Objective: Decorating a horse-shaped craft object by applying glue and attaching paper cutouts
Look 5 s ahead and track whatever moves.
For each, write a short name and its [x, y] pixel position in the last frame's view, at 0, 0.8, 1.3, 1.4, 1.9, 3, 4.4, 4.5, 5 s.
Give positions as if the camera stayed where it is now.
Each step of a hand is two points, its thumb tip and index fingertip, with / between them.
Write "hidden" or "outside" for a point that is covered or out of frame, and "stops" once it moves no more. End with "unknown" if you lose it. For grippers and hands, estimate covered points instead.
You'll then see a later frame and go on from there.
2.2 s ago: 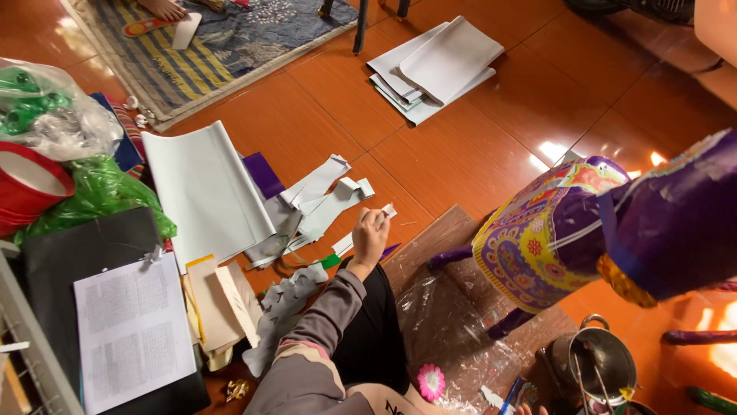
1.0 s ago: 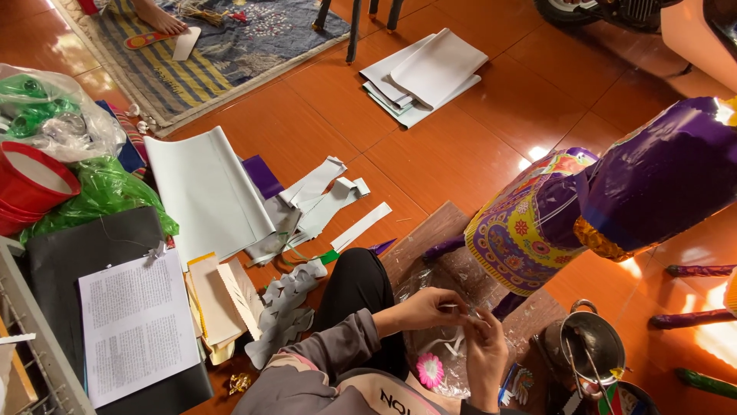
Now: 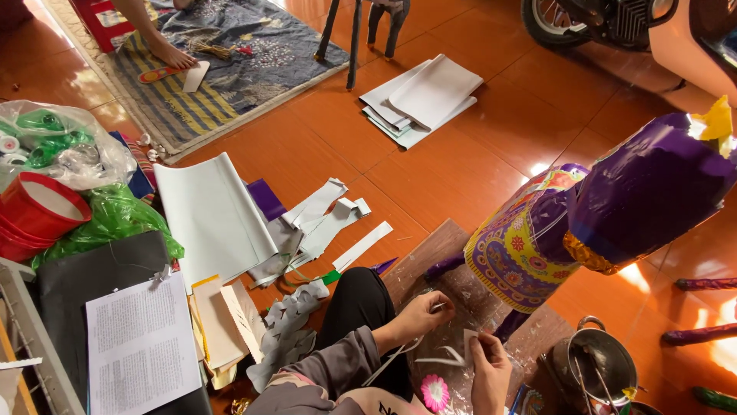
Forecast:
white paper fringe tassel: [398, 352] [428, 351] [455, 344] [455, 345] [440, 356] [396, 325] [481, 331] [479, 330] [471, 336]
white paper fringe tassel: [453, 355] [461, 353] [457, 347] [457, 348] [448, 358] [394, 342] [568, 344] [577, 364] [513, 344]
left hand: [454, 313]/[453, 312] [460, 325]/[470, 325] [446, 349]/[476, 324] [446, 348]/[475, 323] [457, 358]/[469, 344] [400, 301]/[400, 301] [504, 329]/[509, 320] [501, 328]/[507, 319] [500, 329]/[503, 322]
right hand: [473, 340]/[473, 337] [467, 346]/[464, 345] [455, 346]/[451, 347] [453, 346]/[450, 348] [465, 349]/[463, 345] [577, 353]/[578, 349] [532, 332]/[528, 322] [523, 336]/[518, 324] [537, 338]/[529, 327]

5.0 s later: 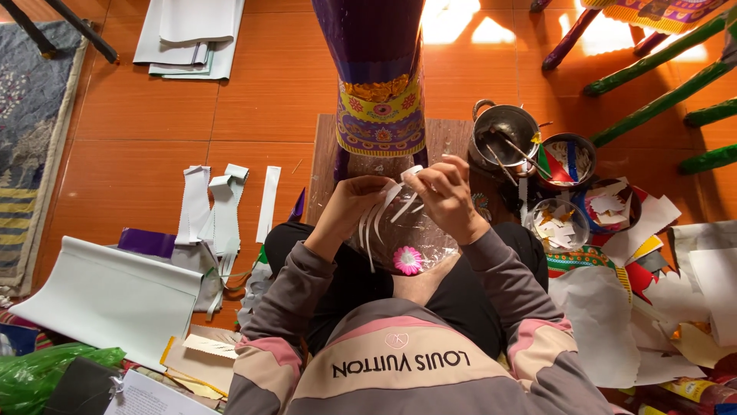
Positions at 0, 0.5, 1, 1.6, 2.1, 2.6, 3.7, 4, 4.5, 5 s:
white paper fringe tassel: [371, 221] [370, 222] [366, 228] [367, 229] [333, 197] [329, 114] [346, 128] [351, 132] [351, 135] [350, 142]
white paper fringe tassel: [405, 198] [383, 213] [371, 222] [379, 228] [412, 192] [433, 123] [406, 111] [408, 110] [406, 118] [403, 124]
left hand: [391, 193]/[392, 183] [384, 199]/[384, 184] [377, 205]/[382, 193] [379, 215]/[389, 203] [321, 158]/[317, 141] [316, 90]/[304, 66] [346, 109]/[327, 57] [320, 106]/[311, 57] [334, 110]/[326, 58] [330, 104]/[321, 52]
right hand: [416, 179]/[402, 177] [395, 198]/[384, 198] [390, 202]/[376, 197] [397, 206]/[382, 200] [420, 177]/[417, 170] [431, 60]/[430, 46] [415, 60]/[421, 41] [438, 73]/[429, 51] [432, 87]/[413, 57] [425, 84]/[409, 56]

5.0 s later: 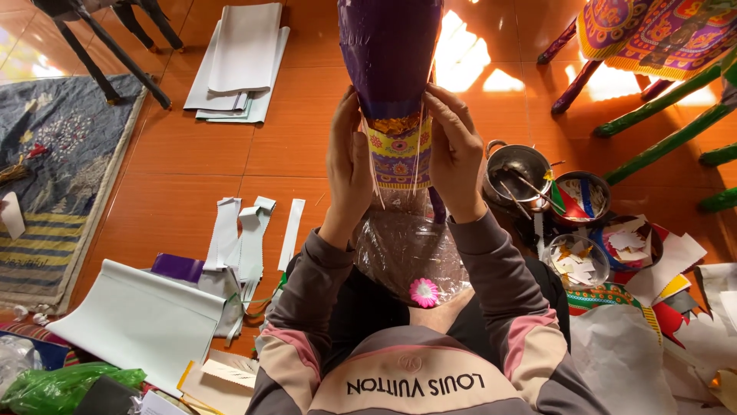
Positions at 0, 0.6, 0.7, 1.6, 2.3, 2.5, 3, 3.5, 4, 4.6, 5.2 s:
left hand: [357, 131]/[352, 90] [353, 145]/[345, 103] [334, 153]/[332, 120] [344, 254]/[345, 242] [343, 257]/[344, 248] [341, 258]/[342, 250] [331, 260]/[328, 272] [334, 255]/[333, 262] [336, 256]/[336, 256] [358, 256]/[361, 249] [391, 277]/[393, 273]
right hand: [437, 115]/[423, 92] [435, 130]/[429, 103] [443, 143]/[443, 122] [548, 261]/[549, 259] [588, 209]/[587, 211] [584, 196]/[581, 195] [577, 195]/[579, 197] [592, 201]/[589, 195] [585, 197]/[587, 203] [484, 232]/[480, 232] [390, 277]/[394, 280]

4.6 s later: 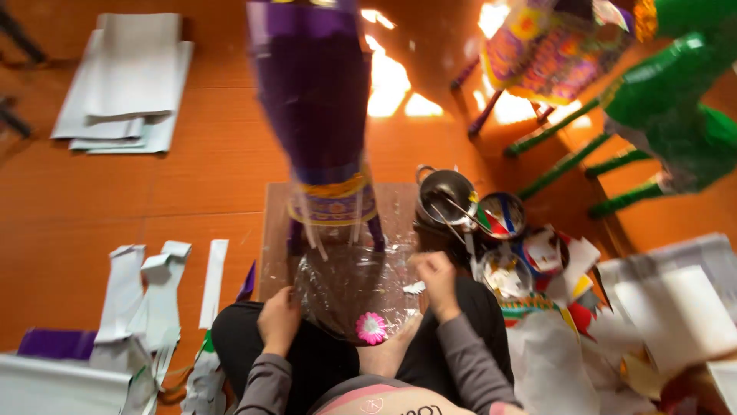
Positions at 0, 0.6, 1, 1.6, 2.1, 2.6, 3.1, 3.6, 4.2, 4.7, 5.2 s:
small paper flower cutout: hidden [333, 320] [379, 263] [428, 201] [425, 205] [421, 209] [331, 281] [334, 284] [339, 280] [327, 286] [261, 165]
small paper flower cutout: hidden [335, 318] [379, 263] [428, 203] [425, 206] [423, 209] [345, 275] [341, 282] [345, 278] [357, 277] [374, 147]
left hand: [294, 300]/[296, 291] [333, 320]/[333, 314] [272, 306]/[275, 299] [278, 297]/[280, 290] [276, 297]/[278, 291] [274, 302]/[275, 294] [327, 278]/[327, 273] [335, 286]/[337, 279] [340, 286]/[341, 277] [323, 287]/[320, 278] [264, 187]/[250, 169]
right hand: [419, 263]/[416, 262] [331, 323]/[336, 325] [380, 280]/[377, 268] [430, 198]/[429, 194] [426, 205]/[420, 203] [423, 213]/[417, 207] [350, 279]/[345, 271] [340, 295]/[331, 287] [347, 288]/[339, 282] [359, 280]/[353, 280] [383, 162]/[388, 149]

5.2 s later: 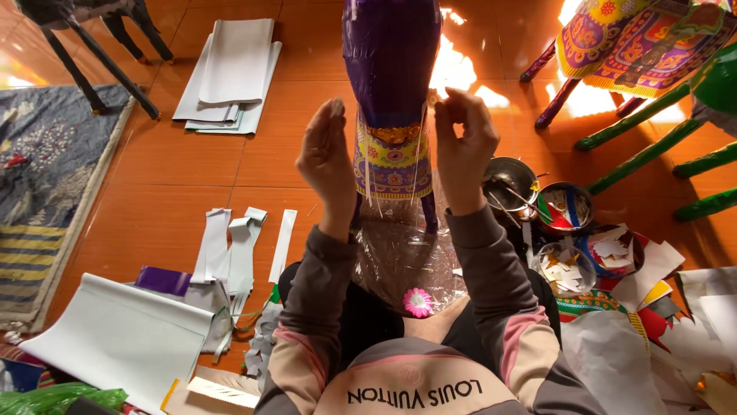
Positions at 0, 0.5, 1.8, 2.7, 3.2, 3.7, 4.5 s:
small paper flower cutout: [339, 107] [354, 105] hidden hidden hidden hidden [375, 107]
small paper flower cutout: [434, 98] [424, 103] hidden [403, 108] [403, 108] hidden hidden
white wing-shaped paper cutouts: [458, 272] hidden hidden [467, 274] [455, 267] [417, 285] [405, 276]
left hand: [339, 127]/[330, 109] [361, 131]/[355, 107] [323, 179]/[324, 164] [334, 261]/[336, 260] [335, 264]/[336, 260] [396, 282]/[400, 277] [403, 281]/[401, 281]
right hand: [441, 105]/[447, 91] [424, 114]/[423, 104] [449, 180]/[443, 188] [479, 269]/[476, 263] [453, 266]/[454, 265] [423, 274]/[417, 268] [397, 279]/[396, 278]

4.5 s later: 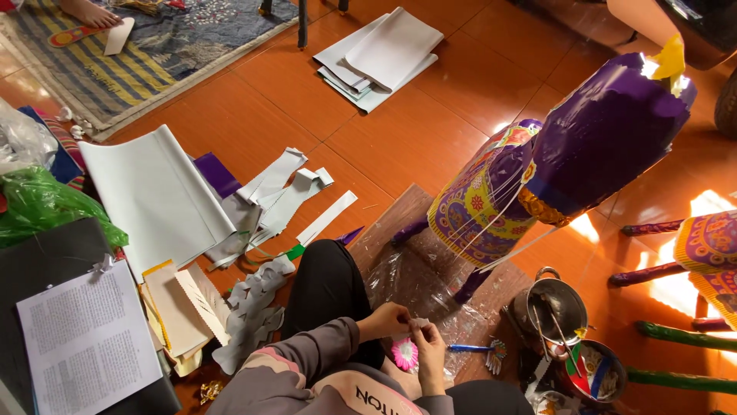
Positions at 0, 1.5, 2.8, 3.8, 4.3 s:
white wing-shaped paper cutouts: [417, 324] [406, 324] [407, 334] [443, 308] [489, 291]
left hand: [412, 327]/[410, 325] [412, 326]/[408, 322] [418, 316]/[417, 315] [431, 317]/[443, 292] [461, 294]/[469, 251]
right hand: [414, 323]/[412, 321] [417, 328]/[415, 313] [413, 332]/[411, 327] [454, 301]/[454, 301] [510, 283]/[513, 281]

